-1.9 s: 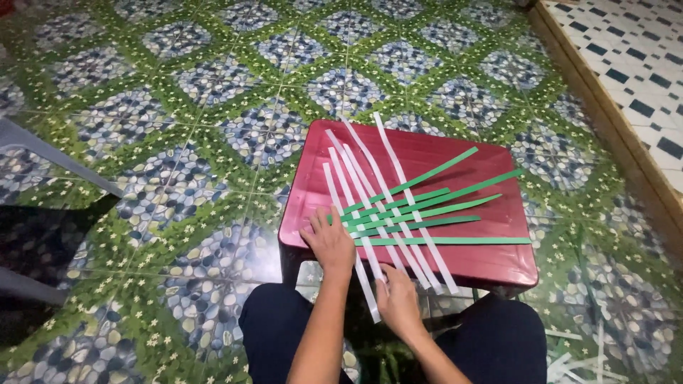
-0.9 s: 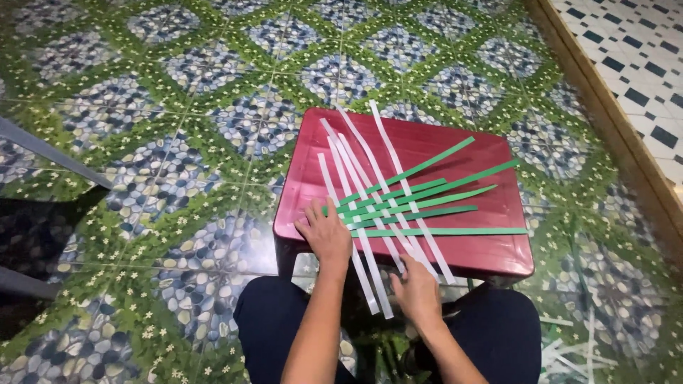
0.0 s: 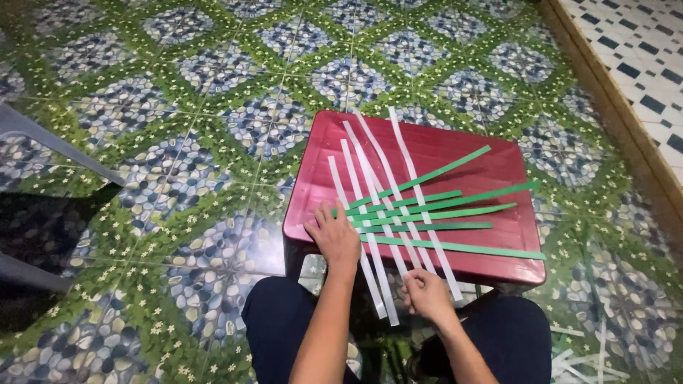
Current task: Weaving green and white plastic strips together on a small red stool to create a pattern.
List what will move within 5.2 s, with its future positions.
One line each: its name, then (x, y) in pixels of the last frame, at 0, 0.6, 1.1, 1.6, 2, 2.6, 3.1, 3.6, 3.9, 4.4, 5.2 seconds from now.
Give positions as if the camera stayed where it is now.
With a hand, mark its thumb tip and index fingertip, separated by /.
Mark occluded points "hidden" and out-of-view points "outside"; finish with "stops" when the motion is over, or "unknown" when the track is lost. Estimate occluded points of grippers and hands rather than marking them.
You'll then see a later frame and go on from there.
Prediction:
long white plastic strip: (422, 203) (422, 203) (422, 203) (422, 203) (423, 195) (418, 193) (418, 192) (417, 190) (420, 189) stops
white plastic strip: (378, 206) (384, 185) stops
left hand: (345, 224)/(337, 201) (345, 225)/(339, 201) (363, 205)/(353, 183) (409, 228)/(402, 203) (406, 225)/(400, 203) (409, 230)/(376, 192) (419, 234)/(374, 187) (413, 228)/(372, 191) (403, 221)/(376, 194) (408, 225)/(384, 197) (407, 223)/(383, 196)
right hand: (406, 276)/(400, 286) (421, 267)/(421, 275) (425, 259)/(425, 222) (423, 240)/(417, 210) (424, 237)/(404, 174) (423, 229)/(395, 180) (422, 228)/(394, 184) (419, 224)/(394, 189) (418, 223)/(395, 192) stops

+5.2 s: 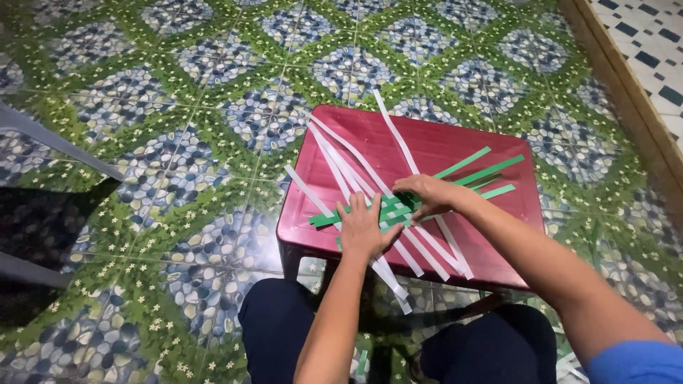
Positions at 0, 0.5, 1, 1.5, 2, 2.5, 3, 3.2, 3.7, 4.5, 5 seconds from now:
right hand: (413, 221)/(393, 192) (403, 257)/(403, 237) (394, 251)/(407, 238) (395, 251)/(406, 236) (394, 247)/(397, 232) (392, 247)/(395, 233) (394, 247)/(396, 236) (396, 247)/(396, 237) (409, 237)/(418, 225) (402, 235)/(405, 223) (402, 216)/(400, 209)

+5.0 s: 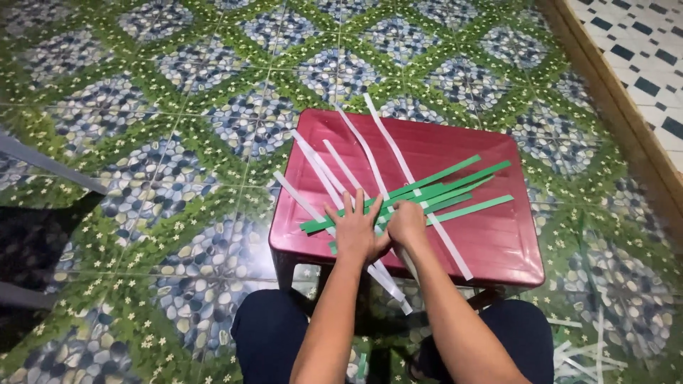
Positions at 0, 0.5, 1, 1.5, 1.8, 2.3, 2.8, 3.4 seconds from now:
long white plastic strip: (415, 189) (415, 189) (415, 189) (416, 190) (410, 190) (386, 195) (384, 195) (392, 195)
bent white plastic strip: (385, 196) (378, 198) stops
right hand: (397, 216)/(394, 209) (396, 217)/(392, 210) (393, 222)/(387, 213) (411, 209)/(423, 198) (411, 205)/(422, 193) (402, 218)/(397, 201) (397, 222)/(393, 203) (411, 235)/(414, 225)

